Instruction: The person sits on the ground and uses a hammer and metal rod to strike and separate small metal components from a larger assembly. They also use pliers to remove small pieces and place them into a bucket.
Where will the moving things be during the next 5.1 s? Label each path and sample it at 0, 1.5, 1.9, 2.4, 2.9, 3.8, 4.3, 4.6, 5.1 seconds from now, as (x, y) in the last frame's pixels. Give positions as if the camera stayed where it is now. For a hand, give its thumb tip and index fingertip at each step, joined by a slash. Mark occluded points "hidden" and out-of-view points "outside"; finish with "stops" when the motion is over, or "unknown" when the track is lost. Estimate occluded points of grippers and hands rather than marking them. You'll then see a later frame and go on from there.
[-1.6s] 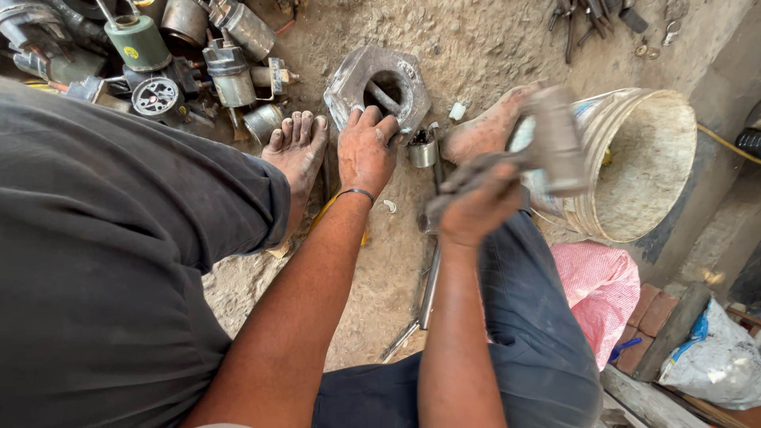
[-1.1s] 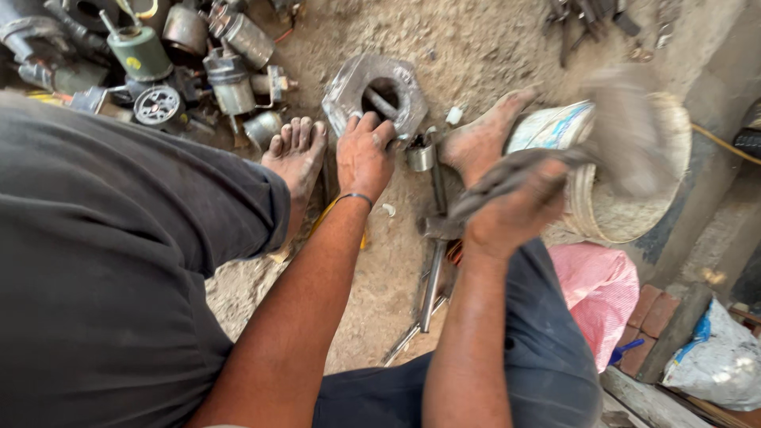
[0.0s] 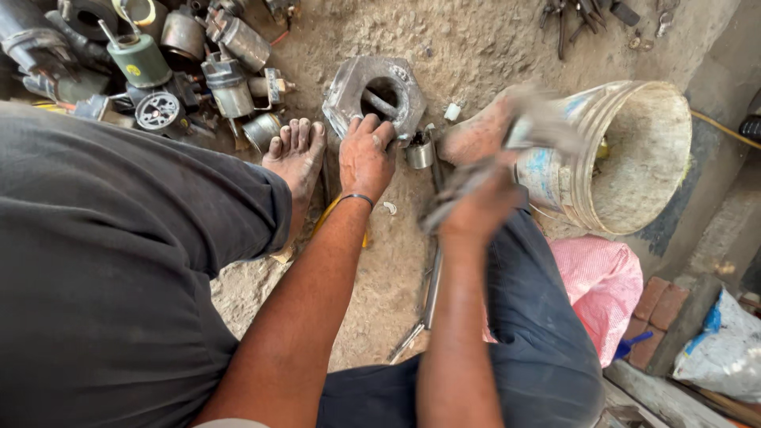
steel-handled hammer: (514, 149) (423, 168) (437, 162) (420, 161) (492, 147) (425, 166) (457, 151) (501, 157) (495, 149)
right hand: (512, 160)/(476, 176) (420, 169)/(404, 193) (431, 166)/(414, 187) (408, 163)/(408, 172) (468, 163)/(449, 174) (418, 164)/(410, 168) (450, 156)/(428, 179) (474, 173)/(454, 179) (477, 162)/(455, 178)

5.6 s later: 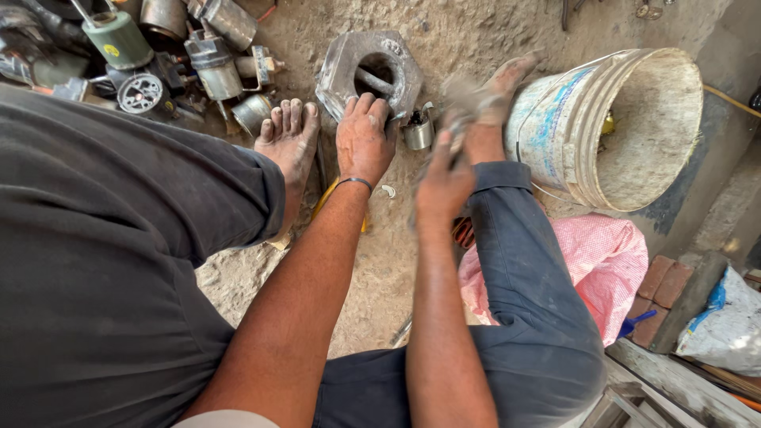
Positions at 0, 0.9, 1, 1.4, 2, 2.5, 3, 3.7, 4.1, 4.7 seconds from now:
steel-handled hammer: (458, 125) (426, 138) (422, 139) (466, 124) (387, 189) (387, 186) (392, 216) stops
yellow-handled pliers: (326, 199) (326, 199) (326, 199) (326, 199) (326, 199) (376, 201) (451, 204) (615, 251) (620, 246) (602, 236)
small metal bolt piece: hidden hidden (396, 115) (394, 107) (392, 94) (455, 71) (562, 71) (646, 122) (618, 154) (615, 150)
left hand: (394, 120)/(385, 117) (396, 119)/(384, 116) (394, 120)/(383, 115) (395, 120)/(384, 114) (396, 98)/(384, 90) (453, 74)/(456, 61) (563, 83)/(571, 62) (640, 115)/(668, 113) (626, 142)/(632, 149) (619, 149)/(622, 158)
right hand: (447, 137)/(431, 156) (413, 139)/(413, 148) (411, 138)/(409, 150) (445, 138)/(432, 151) (370, 182)/(379, 181) (342, 193)/(349, 197) (454, 155)/(447, 139) (523, 237)/(519, 218) (520, 239)/(536, 219) (509, 237)/(515, 218)

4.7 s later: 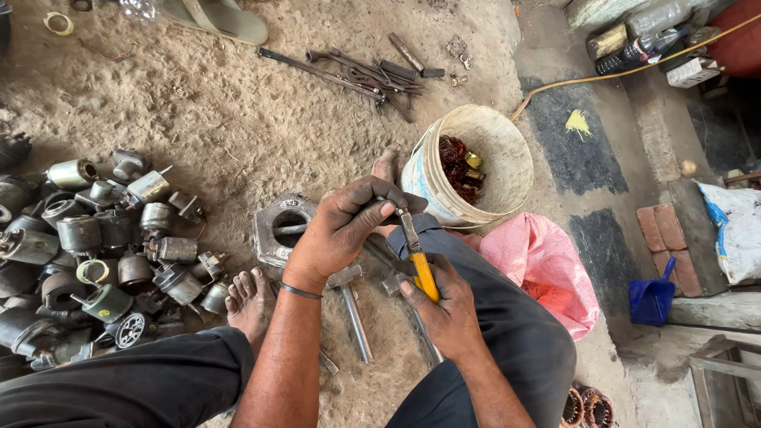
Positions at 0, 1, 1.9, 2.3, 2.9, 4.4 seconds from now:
small metal bolt piece: (394, 207) (381, 197) (388, 204) (396, 206) (394, 209) hidden
left hand: (392, 206)/(403, 207) (373, 193)/(393, 170) (380, 198)/(401, 191) (386, 198)/(406, 190) (393, 203)/(409, 198) (393, 183)/(381, 155)
right hand: (402, 284)/(403, 268) (404, 278)/(411, 264) (405, 274)/(415, 259) (406, 274)/(417, 260) (405, 279)/(412, 273) (401, 287)/(412, 285)

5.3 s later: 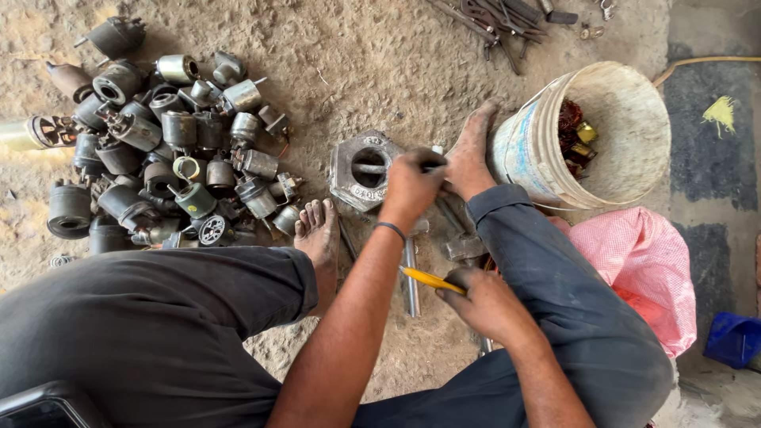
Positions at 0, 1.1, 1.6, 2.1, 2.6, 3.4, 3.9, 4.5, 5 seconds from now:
yellow-handled pliers: (428, 279) (444, 259) stops
dark metal chisel rod: (449, 215) (449, 215) (449, 215) (449, 215) (449, 215) (449, 215) (438, 198) (450, 218) (381, 195)
left hand: (446, 168)/(446, 163) (377, 196)/(376, 185) (375, 199)/(375, 181) (363, 200)/(371, 188) (372, 193)/(365, 178) (369, 197)/(363, 184) (371, 197)/(363, 185) (431, 210)/(435, 187) (395, 182)/(379, 176)
right hand: (438, 293)/(448, 290) (438, 293)/(444, 273) (442, 292)/(447, 271) (444, 291)/(449, 269) (455, 284)/(456, 267) (438, 219)/(449, 207) (441, 220)/(455, 214) (444, 196)/(451, 194) (397, 247)/(416, 248)

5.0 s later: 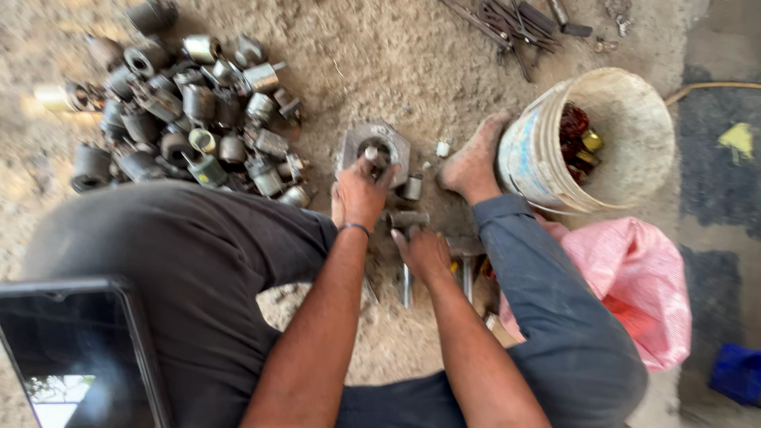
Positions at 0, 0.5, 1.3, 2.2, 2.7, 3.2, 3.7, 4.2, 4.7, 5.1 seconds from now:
steel-handled hammer: (407, 244) (410, 243) (435, 206) (499, 232) (505, 212) (520, 212) (462, 208) (494, 190) (492, 189) (446, 191)
dark metal chisel rod: (373, 160) (366, 157) (388, 160) (363, 154) (371, 157) (403, 171) (390, 167) (368, 149) (397, 169) (392, 181)
left hand: (397, 169)/(382, 163) (387, 161)/(370, 168) (404, 168)/(388, 157) (384, 157)/(372, 160) (388, 162)/(374, 166) (412, 179)/(401, 170) (397, 176)/(385, 162) (387, 154)/(378, 151) (406, 173)/(390, 168) (400, 180)/(391, 168)
right hand: (396, 239)/(415, 243) (402, 255)/(419, 245) (410, 213)/(415, 229) (454, 245)/(450, 252) (459, 228)/(451, 240) (485, 229)/(479, 233) (437, 214)/(436, 232) (458, 202)/(446, 223) (453, 202)/(446, 212) (422, 204)/(425, 222)

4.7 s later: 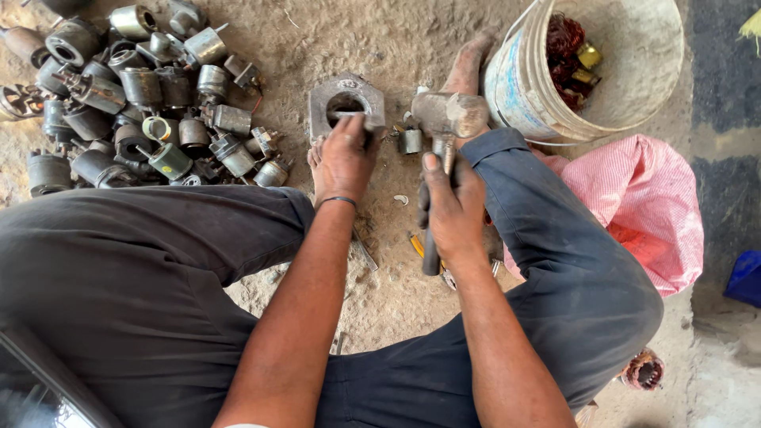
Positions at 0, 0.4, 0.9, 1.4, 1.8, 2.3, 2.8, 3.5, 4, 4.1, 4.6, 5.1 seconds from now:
steel-handled hammer: (444, 146) (404, 154) (526, 168) (443, 147) (440, 149) (409, 148) (417, 162) (390, 159) (429, 168) (419, 177) (382, 225) (382, 225)
dark metal chisel rod: (370, 126) (367, 140) (376, 130) (323, 113) (333, 112) (367, 130) (369, 131) (338, 128) (317, 125) (322, 130) (322, 154) (312, 142)
left hand: (382, 129)/(364, 126) (377, 138)/(365, 126) (385, 135)/(372, 125) (348, 109)/(337, 108) (356, 110)/(340, 122) (379, 134)/(362, 123) (380, 137)/(366, 126) (372, 142)/(366, 126) (321, 104)/(321, 117) (324, 111)/(322, 122) (322, 132)/(322, 140) (328, 135)/(323, 140)
right hand: (429, 157)/(424, 168) (397, 164)/(405, 182) (483, 179)/(471, 180) (431, 156)/(428, 182) (430, 153)/(426, 180) (392, 164)/(401, 160) (389, 172)/(399, 166) (374, 169)/(396, 182) (415, 175)/(426, 192) (413, 193)/(426, 200) (359, 141)/(355, 132) (388, 124)/(398, 115)

